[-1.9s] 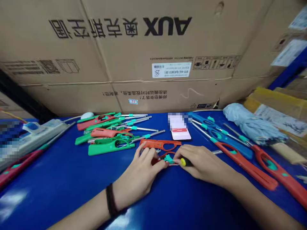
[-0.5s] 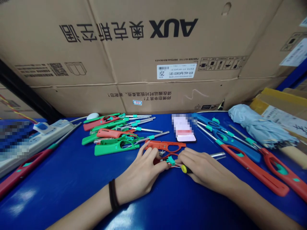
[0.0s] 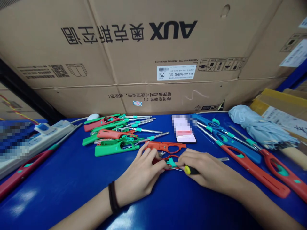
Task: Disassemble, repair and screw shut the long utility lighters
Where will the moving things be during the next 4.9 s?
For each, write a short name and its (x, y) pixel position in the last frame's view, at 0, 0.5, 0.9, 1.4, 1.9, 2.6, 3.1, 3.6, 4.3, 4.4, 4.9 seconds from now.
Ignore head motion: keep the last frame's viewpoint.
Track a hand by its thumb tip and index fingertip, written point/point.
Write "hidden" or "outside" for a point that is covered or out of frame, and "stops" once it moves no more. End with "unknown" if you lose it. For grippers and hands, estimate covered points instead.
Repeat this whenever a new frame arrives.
black and yellow screwdriver: (192, 171) (197, 164) (196, 164) (192, 167) (197, 165) (192, 171) (196, 168) (197, 166) (196, 166) (196, 167) (193, 176)
left hand: (161, 168)/(168, 170) (162, 168)/(172, 163) (159, 169)/(176, 163) (161, 169)/(175, 161) (157, 168)/(176, 162) (167, 175)/(173, 165) (163, 172)/(169, 162) (164, 173)/(174, 171) (164, 173)/(173, 174) (164, 172)/(176, 172) (163, 175)/(179, 170)
right hand: (188, 170)/(179, 172) (184, 164)/(181, 165) (184, 164)/(181, 166) (190, 167)/(181, 169) (183, 164)/(179, 165) (182, 168)/(176, 172) (182, 172)/(175, 169) (185, 168)/(183, 170) (187, 166)/(183, 170) (187, 167)/(183, 171) (188, 171)/(186, 177)

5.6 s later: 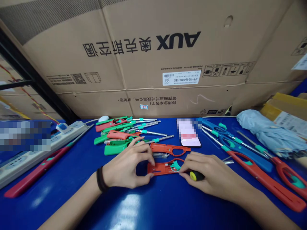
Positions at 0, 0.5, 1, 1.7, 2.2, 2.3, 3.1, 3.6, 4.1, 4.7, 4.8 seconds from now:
black and yellow screwdriver: (198, 176) (176, 168) (173, 169) (185, 165) (186, 163) (187, 163) (187, 166) stops
red utility lighter body with metal nozzle: (176, 167) (166, 169) (165, 170) (170, 167) (171, 165) stops
clear lighter fuel tank: (160, 155) (159, 156) (159, 157) (159, 167) (161, 167) (161, 167) (159, 164) stops
left hand: (151, 174)/(153, 168) (151, 159)/(152, 160) (157, 159)/(155, 156) (156, 170)/(156, 167) (160, 170)/(160, 167) (160, 170)/(161, 167) (156, 165)/(156, 164) (156, 166)/(157, 165) (157, 167)/(159, 165) (158, 166)/(161, 162) (158, 166)/(162, 162)
right hand: (187, 173)/(183, 177) (177, 169)/(176, 172) (177, 172)/(175, 172) (177, 170)/(173, 171) (178, 167)/(174, 168) (178, 166)/(173, 167) (178, 169)/(175, 170) (180, 168)/(176, 168) (179, 167)/(176, 169) (176, 166)/(175, 167) (177, 166)/(174, 167)

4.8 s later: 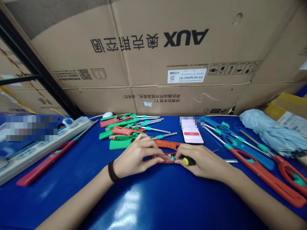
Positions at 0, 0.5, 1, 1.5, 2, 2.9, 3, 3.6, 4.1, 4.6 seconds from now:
left hand: (163, 160)/(166, 157) (164, 160)/(168, 158) (164, 158)/(166, 155) (162, 152)/(164, 151) (159, 159)/(159, 159) (166, 181)/(165, 160) (165, 180)/(165, 160) (164, 167)/(165, 159) (165, 161)/(168, 159) (165, 163)/(168, 161)
right hand: (181, 161)/(178, 162) (180, 161)/(178, 163) (180, 159)/(178, 157) (175, 159)/(172, 157) (176, 165)/(171, 164) (175, 167)/(168, 162) (174, 164)/(169, 160) (179, 166)/(173, 161) (181, 163)/(179, 164) (179, 165)/(178, 163)

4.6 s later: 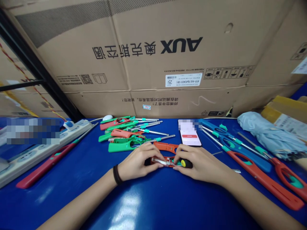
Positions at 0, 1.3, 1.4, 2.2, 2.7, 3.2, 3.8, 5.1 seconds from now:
clear lighter fuel tank: (163, 162) (160, 163) (159, 163) (161, 165) (161, 165) (159, 167) stops
left hand: (163, 166)/(165, 163) (160, 167)/(158, 162) (160, 170)/(156, 162) (159, 166)/(158, 163) (159, 165)/(157, 165) (155, 172)/(158, 168) (152, 162)/(154, 156) (157, 166)/(159, 159)
right hand: (177, 168)/(176, 165) (177, 166)/(175, 165) (176, 167)/(174, 166) (175, 171)/(173, 169) (175, 171)/(172, 170) stops

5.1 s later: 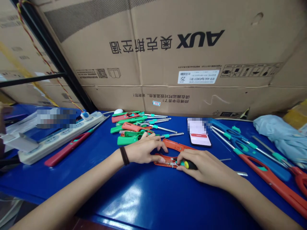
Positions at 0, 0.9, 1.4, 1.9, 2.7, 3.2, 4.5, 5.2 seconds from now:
black and yellow screwdriver: (191, 165) (192, 170) (201, 154) (203, 150) (204, 151) (212, 154) (207, 161) (209, 161)
red utility lighter body with metal nozzle: (178, 163) (179, 165) (184, 166) (185, 168) (185, 167) (185, 162) (186, 164) (186, 165)
red lighter cover shell: (178, 147) (178, 147) (179, 147) (182, 149) (182, 178) (190, 217) (178, 163) (180, 163)
left hand: (164, 161)/(166, 154) (162, 165)/(165, 161) (165, 168)/(172, 166) (164, 169)/(172, 166) (173, 165)/(182, 157) outside/(199, 207) (174, 167)/(175, 166) (181, 169)/(185, 166)
right hand: (181, 167)/(178, 166) (181, 167)/(172, 162) (190, 154)/(188, 150) (193, 148)/(188, 146) (185, 153)/(185, 157) (196, 164)/(197, 158) (197, 170)/(199, 170) (201, 175)/(200, 168)

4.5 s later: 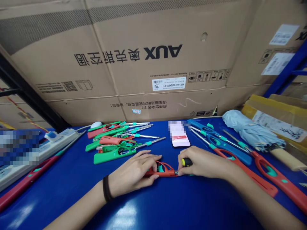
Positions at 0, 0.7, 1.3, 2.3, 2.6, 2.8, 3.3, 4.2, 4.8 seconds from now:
black and yellow screwdriver: (187, 162) (189, 162) (187, 162) (188, 162) (189, 162) (182, 163) (182, 163) (185, 167) (182, 172)
left hand: (157, 176)/(157, 175) (164, 177)/(167, 172) (166, 175)/(171, 171) (167, 179)/(169, 172) (166, 178)/(167, 175) (164, 178)/(169, 174) (149, 181)/(156, 169) (146, 183)/(155, 169) (148, 181)/(155, 174)
right hand: (179, 174)/(182, 173) (184, 178)/(183, 171) (183, 177)/(183, 169) (184, 175)/(187, 172) (182, 177)/(185, 172) (174, 178)/(171, 165) (175, 174)/(169, 164) (178, 174)/(172, 170) (177, 174)/(179, 179)

